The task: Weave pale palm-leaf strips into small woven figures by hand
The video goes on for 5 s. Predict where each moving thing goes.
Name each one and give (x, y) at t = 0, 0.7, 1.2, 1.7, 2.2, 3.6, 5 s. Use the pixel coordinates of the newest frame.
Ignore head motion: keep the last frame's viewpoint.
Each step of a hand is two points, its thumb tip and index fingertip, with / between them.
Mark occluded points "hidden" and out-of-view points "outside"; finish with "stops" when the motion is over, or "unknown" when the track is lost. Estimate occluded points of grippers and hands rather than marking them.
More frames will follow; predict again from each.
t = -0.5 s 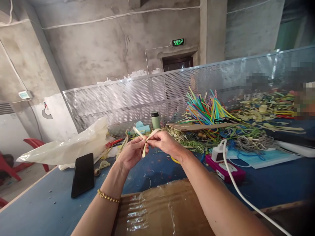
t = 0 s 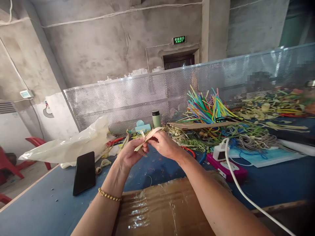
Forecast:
pale palm-leaf strip weaving: (146, 140) (146, 139) (148, 140) (148, 139) (148, 141) (142, 146) (142, 146)
left hand: (146, 139)/(147, 139) (147, 138)/(148, 139) (150, 137)/(149, 143) (152, 141)/(149, 144) (151, 143)/(150, 147) (146, 144)/(145, 144) (143, 141)/(140, 140)
right hand: (148, 140)/(145, 142) (146, 141)/(145, 144) (149, 137)/(150, 140) (150, 139)/(152, 143) (156, 131)/(157, 135) (145, 141)/(144, 145) (140, 145)/(140, 147)

